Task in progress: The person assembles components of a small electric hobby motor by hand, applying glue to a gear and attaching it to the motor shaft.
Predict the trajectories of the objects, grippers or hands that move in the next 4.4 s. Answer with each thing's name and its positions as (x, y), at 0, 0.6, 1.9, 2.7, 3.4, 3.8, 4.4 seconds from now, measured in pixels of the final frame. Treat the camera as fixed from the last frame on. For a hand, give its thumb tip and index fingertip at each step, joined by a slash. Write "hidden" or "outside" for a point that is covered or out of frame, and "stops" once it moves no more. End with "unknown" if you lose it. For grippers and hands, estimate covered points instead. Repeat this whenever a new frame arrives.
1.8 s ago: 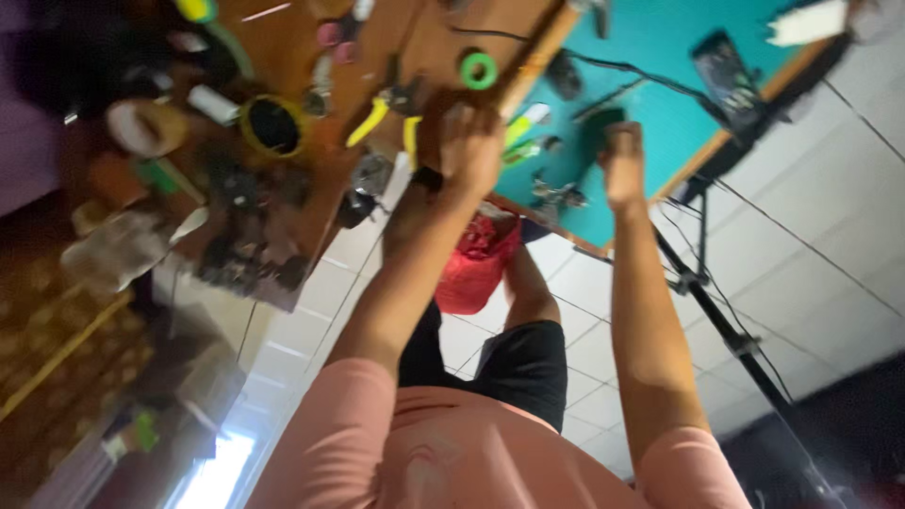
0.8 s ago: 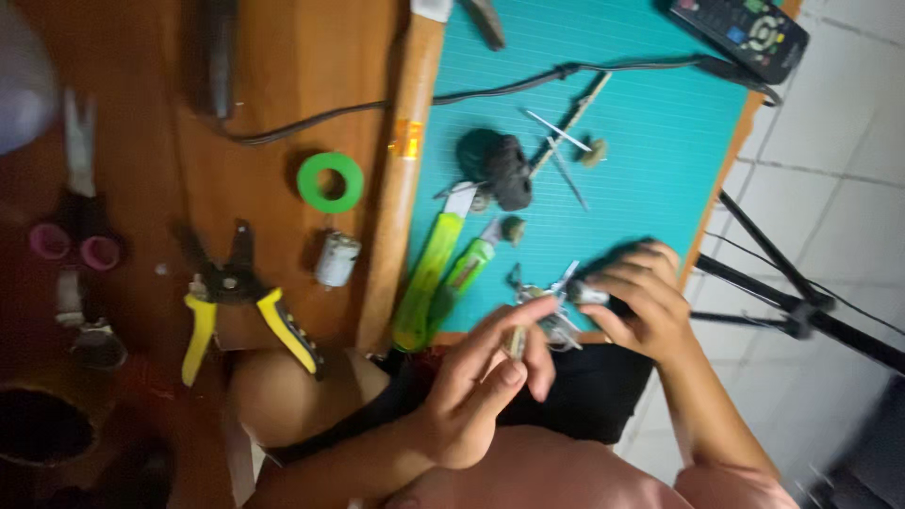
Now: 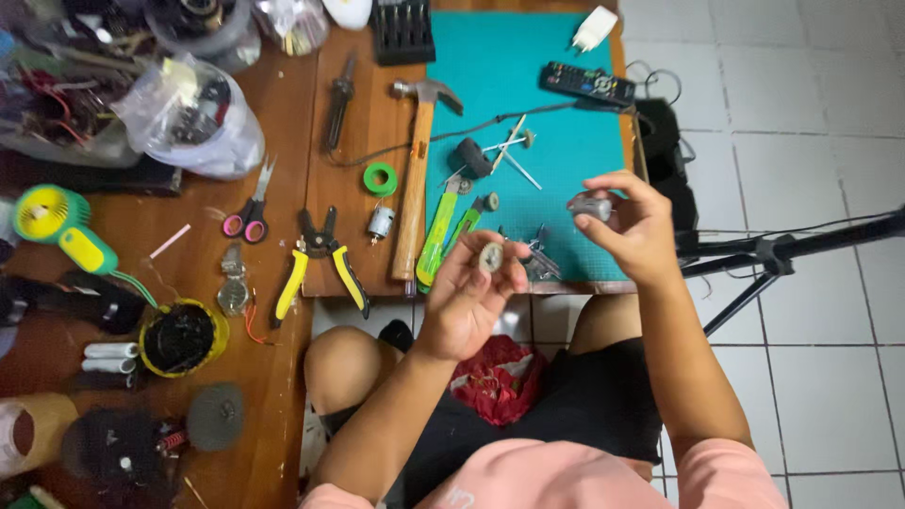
small silver DC motor: (591, 208) (580, 237) (584, 246) (588, 242) (602, 236) (595, 234) (587, 230)
beige plastic gear: (491, 257) (532, 233) (560, 232) (570, 233) (581, 229) (573, 228) (570, 222)
left hand: (478, 270)/(500, 241) (540, 246)/(533, 215) (552, 244)/(561, 218) (566, 251)/(570, 215) (512, 212)/(518, 173) (558, 234)/(559, 209) (574, 245)/(565, 209)
right hand: (574, 219)/(585, 187) (571, 255)/(580, 210) (566, 252)/(590, 216) (572, 254)/(591, 221) (586, 248)/(600, 215) (579, 249)/(592, 214) (574, 244)/(587, 211)

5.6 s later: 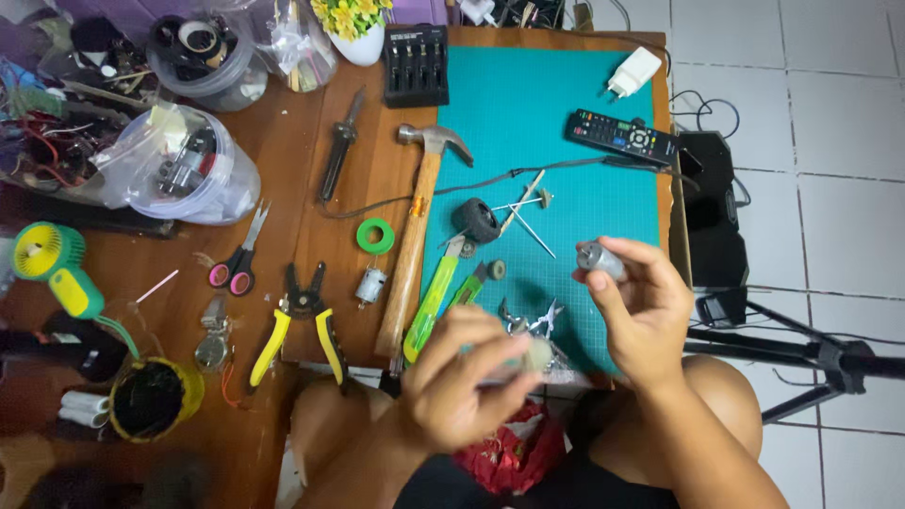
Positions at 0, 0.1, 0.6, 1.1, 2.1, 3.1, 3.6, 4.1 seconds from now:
small silver DC motor: (600, 260) (604, 258) (619, 252) (617, 257) hidden hidden (556, 355) outside
beige plastic gear: (536, 353) (538, 378) (528, 393) (506, 354) hidden (517, 286) stops
left hand: (536, 363)/(521, 330) (541, 392)/(520, 356) (481, 400)/(536, 382) (475, 365)/(521, 344) (467, 349)/(457, 323) (384, 395)/(388, 393) (408, 450)/(411, 447) outside
right hand: (590, 275)/(602, 244) (595, 273)/(607, 243) (612, 267)/(623, 234) (616, 273)/(620, 239) (600, 233)/(588, 227) (622, 292)/(606, 294) (573, 353)/(566, 359) outside

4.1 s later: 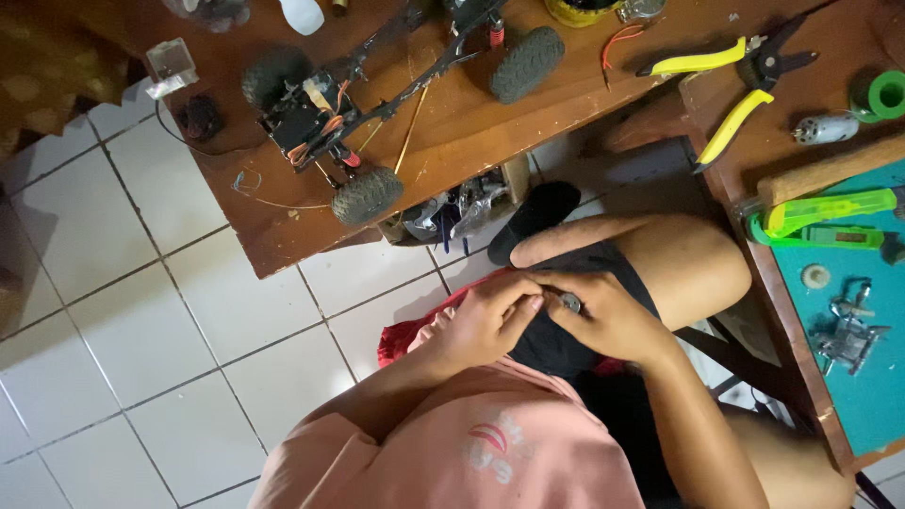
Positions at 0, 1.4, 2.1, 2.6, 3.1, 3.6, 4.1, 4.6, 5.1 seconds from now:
small silver DC motor: (568, 303) hidden (640, 205) hidden hidden hidden hidden (888, 344) outside
thin copper wire strand: hidden (545, 197) hidden hidden (701, 231) (764, 266) (835, 307) hidden hidden
left hand: (538, 302)/(536, 300) (396, 272)/(369, 294) (374, 260)/(358, 250) (670, 232)/(681, 192) (643, 220)/(627, 233) (675, 256)/(678, 236) (838, 316)/(825, 310) (896, 332)/(866, 337) outside
right hand: (544, 306)/(529, 274) (589, 204)/(601, 209) (614, 188)/(619, 206) (691, 202)/(677, 229) (815, 234)/(799, 257) (817, 268)/(802, 286) (858, 309)/(835, 338) (891, 358)/(896, 326) (898, 331)/(904, 292)

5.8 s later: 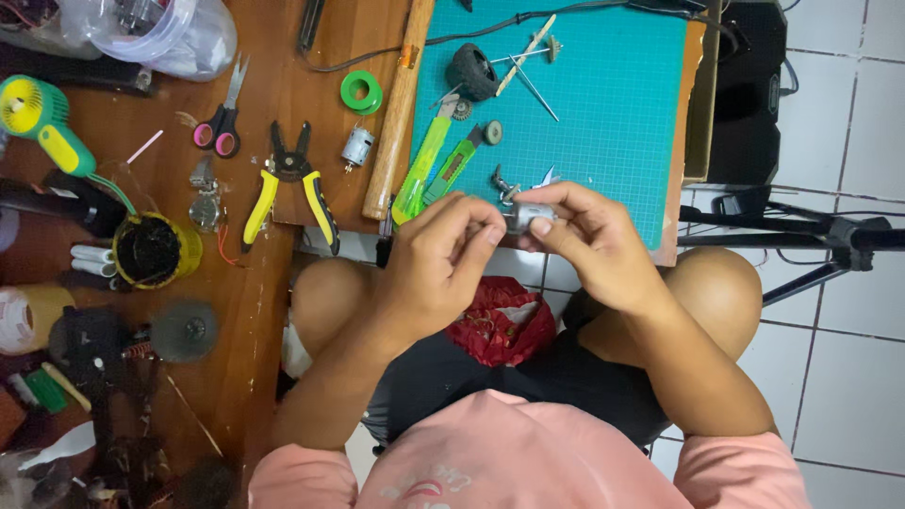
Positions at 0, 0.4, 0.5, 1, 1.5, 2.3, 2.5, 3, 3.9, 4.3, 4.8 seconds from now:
small silver DC motor: (533, 218) (532, 220) (531, 219) (531, 226) (533, 229) (531, 232) (531, 230) (519, 241) (514, 239) (518, 235) (521, 237)
thin copper wire strand: (508, 216) (506, 222) (505, 224) (502, 233) (507, 237) (503, 234) (505, 235) (493, 239) stops
left hand: (496, 235)/(496, 233) (508, 236)/(506, 228) (509, 236)/(507, 229) (490, 231)/(490, 223) (493, 260)/(501, 250) (497, 237)/(495, 242) (498, 248)/(498, 248) (491, 224)/(490, 222) (482, 231)/(495, 220) (489, 235)/(486, 236) (482, 224)/(483, 218)
right hand: (540, 223)/(523, 203) (538, 233)/(518, 205) (530, 239)/(517, 207) (523, 243)/(514, 220) (523, 247)/(517, 216) (521, 249)/(517, 218) (519, 246)/(516, 214) (511, 258)/(506, 228) (506, 258)/(505, 220) (509, 251)/(511, 216) (511, 252)/(511, 217)

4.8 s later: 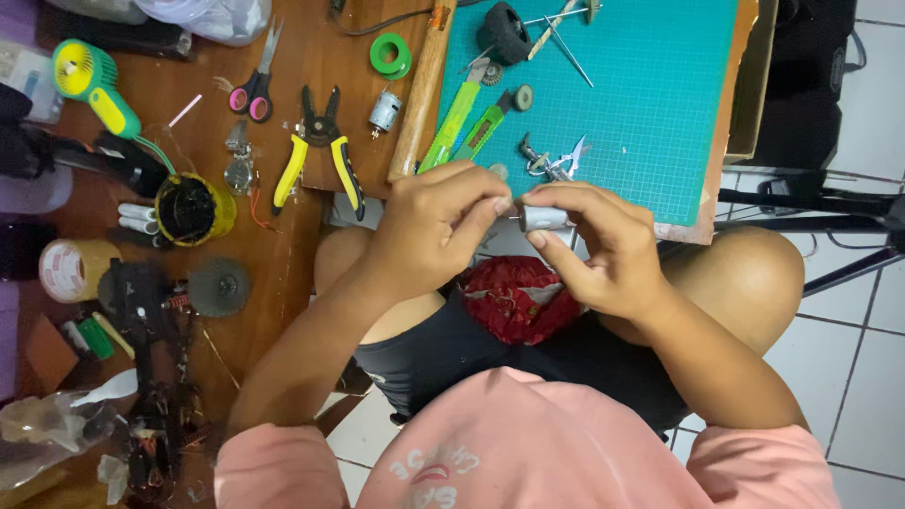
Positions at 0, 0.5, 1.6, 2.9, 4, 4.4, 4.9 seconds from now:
left hand: (502, 202)/(503, 196) (500, 200)/(500, 201) (502, 223)/(499, 221) (495, 200)/(491, 199) (497, 204)/(492, 203) (497, 227)/(500, 226) (499, 225)/(497, 226)

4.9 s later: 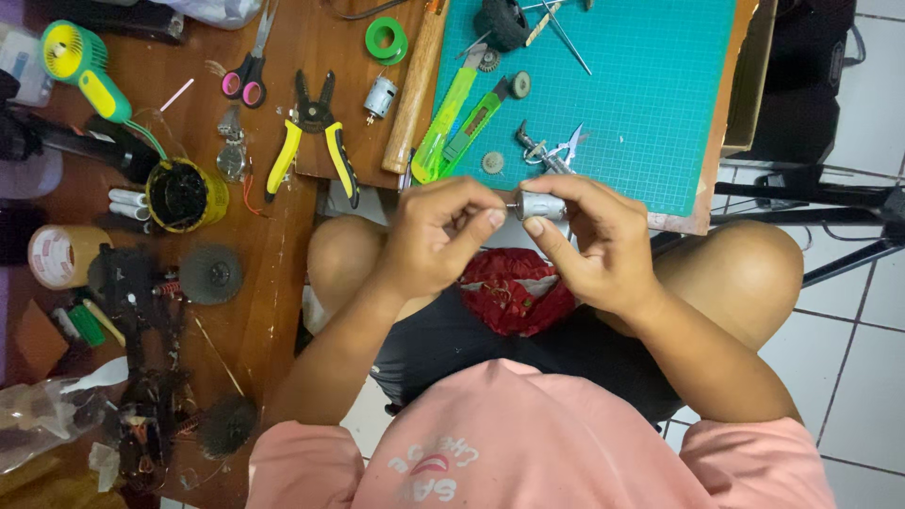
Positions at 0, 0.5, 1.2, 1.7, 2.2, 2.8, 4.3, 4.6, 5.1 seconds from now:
left hand: (500, 212)/(498, 213) (496, 203)/(493, 207) (498, 214)/(499, 217) (489, 207)/(485, 211) (494, 212)/(488, 211) (497, 197)/(494, 195) (508, 193)/(499, 190) (512, 220)/(513, 215) (509, 214)/(508, 209)

